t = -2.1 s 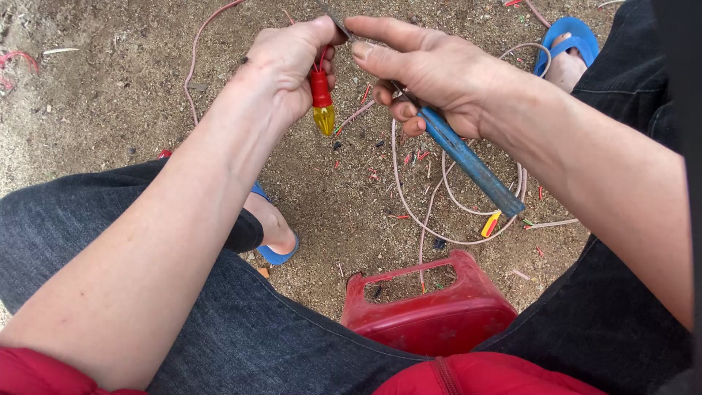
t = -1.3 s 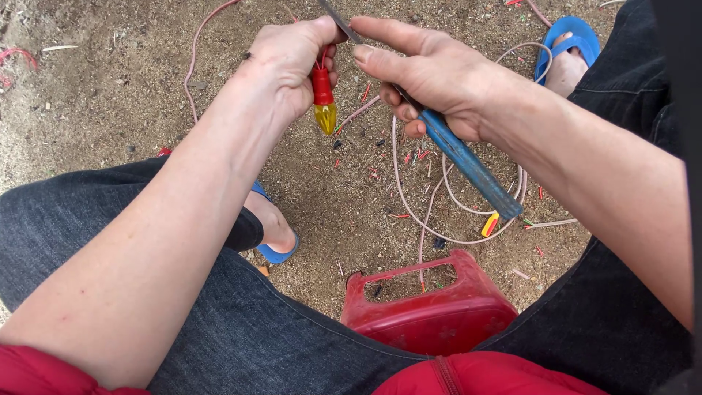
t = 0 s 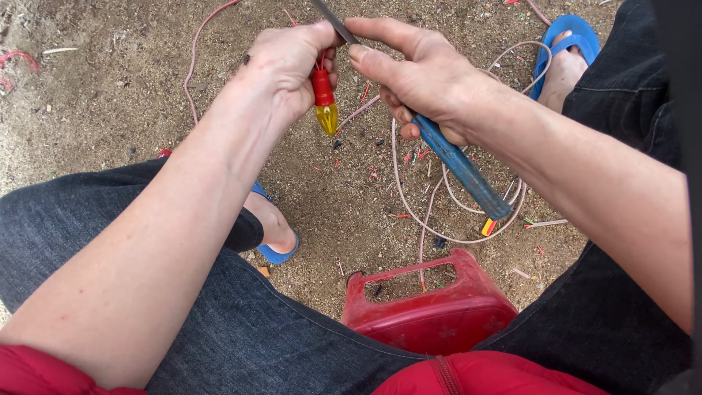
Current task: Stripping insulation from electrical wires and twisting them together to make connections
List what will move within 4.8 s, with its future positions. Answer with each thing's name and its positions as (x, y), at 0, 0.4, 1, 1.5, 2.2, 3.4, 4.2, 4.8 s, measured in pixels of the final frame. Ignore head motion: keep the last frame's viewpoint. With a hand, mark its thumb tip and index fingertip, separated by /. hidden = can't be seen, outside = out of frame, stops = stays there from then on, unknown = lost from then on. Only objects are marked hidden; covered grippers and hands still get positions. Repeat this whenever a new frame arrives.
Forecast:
blue-handled knife: (417, 117) (412, 119) (420, 105) (423, 111) (432, 98) (446, 92) (432, 105) (434, 101)
yellow bulb in red wired socket: (325, 101) (326, 102) (325, 98) (322, 98) (323, 97) (332, 80) (340, 82) (340, 78)
left hand: (349, 28)/(335, 37) (347, 36)/(338, 39) (351, 26)/(338, 34) (342, 24)/(329, 35) (352, 26)/(334, 29) (337, 22)/(330, 12) (344, 19)/(329, 17) (340, 14)/(325, 8)
right hand: (355, 59)/(344, 23) (353, 58)/(342, 26) (360, 25)/(366, 38) (355, 45)/(346, 24) (368, 16)/(381, 33) (387, 20)/(409, 26) (349, 36)/(361, 51) (352, 33)/(372, 55)

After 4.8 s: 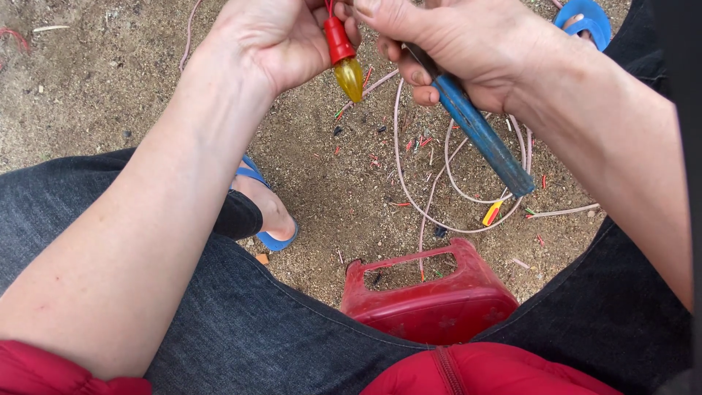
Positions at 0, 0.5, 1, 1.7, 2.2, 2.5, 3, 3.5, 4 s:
blue-handled knife: (442, 82) (440, 85) (437, 91) (423, 106) (421, 124) (421, 142) (429, 180) (433, 178) (430, 184)
yellow bulb in red wired socket: (342, 57) (326, 58) (328, 62) (337, 94) (351, 114) (362, 129) (363, 164) (363, 171) (367, 170)
left hand: outside outside outside (353, 26)/(355, 32) (360, 50)/(364, 56) (368, 78)/(369, 83) (369, 117)/(369, 122) (378, 124)/(374, 127) (380, 125)/(377, 129)
right hand: (357, 6)/(377, 31) (358, 12)/(382, 35) (356, 9)/(376, 38) (361, 49)/(357, 14) (366, 71)/(359, 46) (370, 85)/(372, 67) (380, 130)/(381, 109) (390, 126)/(393, 105) (386, 135)/(388, 117)

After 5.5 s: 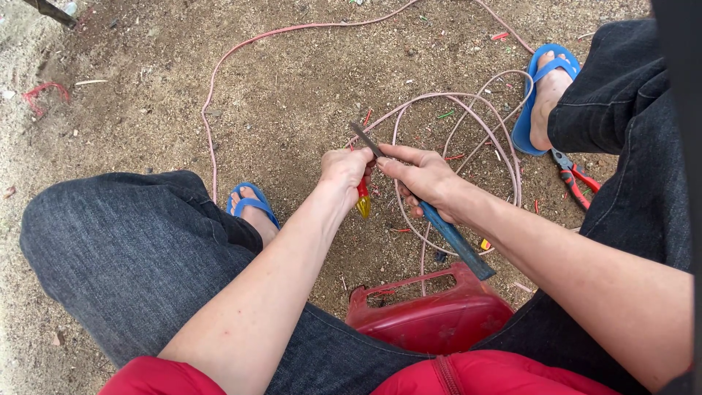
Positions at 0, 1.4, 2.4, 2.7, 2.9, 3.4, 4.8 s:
blue-handled knife: (423, 204) (422, 206) (421, 206) (422, 205) (423, 205) (440, 200) (421, 209)
right hand: (380, 161)/(382, 148) (380, 164)/(384, 150) (382, 165)/(380, 149) (384, 163)/(382, 148) (385, 164)/(383, 149) (414, 157)/(419, 148) (382, 167)/(380, 153)

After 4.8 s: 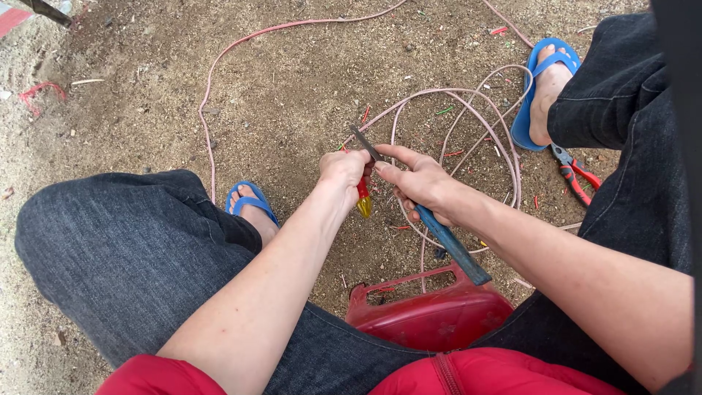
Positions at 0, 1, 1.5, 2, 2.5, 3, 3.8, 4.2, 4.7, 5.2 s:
right hand: (379, 165)/(378, 150) (382, 165)/(380, 152) (384, 150)/(388, 147) (373, 161)/(380, 149) (380, 166)/(378, 154) (378, 166)/(381, 155) (377, 169)/(379, 155) (378, 168)/(378, 154) (381, 157)/(382, 161) (381, 147)/(375, 153)

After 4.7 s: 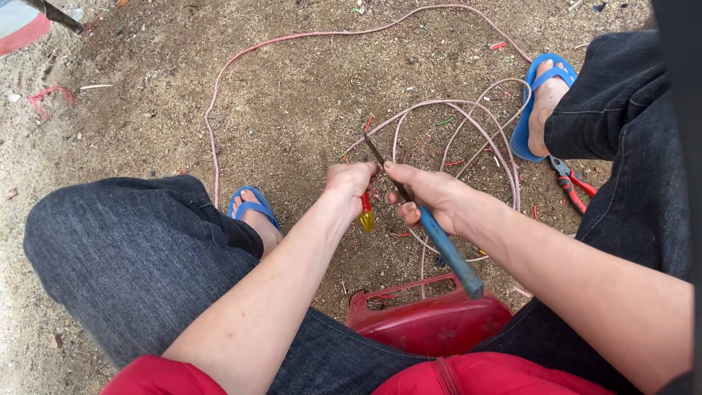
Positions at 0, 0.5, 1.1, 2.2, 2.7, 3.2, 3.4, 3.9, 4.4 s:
yellow bulb in red wired socket: (365, 210) (362, 205) (361, 206) (357, 209) (355, 209) stops
left hand: (374, 171)/(374, 175) (378, 162)/(375, 167) (375, 166)/(374, 170) (371, 170)/(373, 175) (368, 171)/(367, 177) (367, 172)/(365, 179) (365, 173)/(363, 181) (364, 180)/(364, 188) (365, 175)/(362, 182)
right hand: (385, 164)/(385, 168) (385, 155)/(379, 160) (391, 155)/(390, 182) (384, 156)/(386, 184) (382, 157)/(386, 186) (383, 162)/(384, 184) (379, 169)/(372, 173) (371, 182)/(371, 173) (371, 170)/(369, 172)

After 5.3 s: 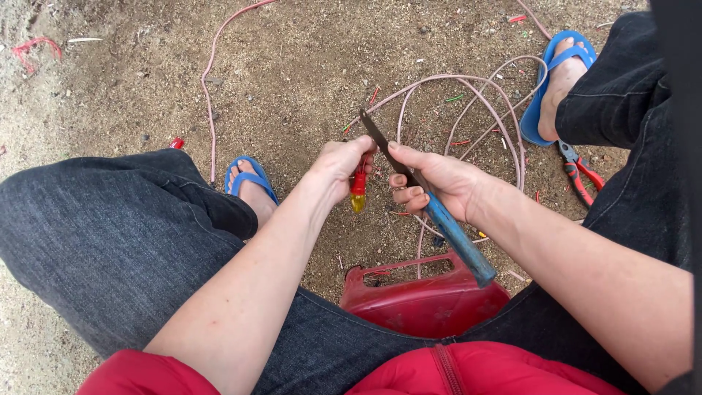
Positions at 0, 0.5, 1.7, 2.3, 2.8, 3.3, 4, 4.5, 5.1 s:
blue-handled knife: (429, 197) (430, 200) (425, 209) (428, 208) (455, 183) (423, 206) (424, 204) (432, 200) (422, 205)
left hand: (375, 146)/(373, 152) (373, 151)/(371, 157) (374, 158)/(374, 162) (376, 160)/(377, 164) (372, 159)/(366, 168) (373, 156)/(370, 161) (374, 158)/(370, 166) (372, 157)/(367, 163) (371, 158)/(364, 165)
right hand: (388, 145)/(384, 160) (387, 152)/(380, 151) (384, 167)/(381, 154) (389, 168)/(382, 153) (428, 137)/(428, 129) (379, 163)/(378, 153) (381, 158)/(384, 146) (396, 156)/(397, 147) (383, 164)/(380, 153)

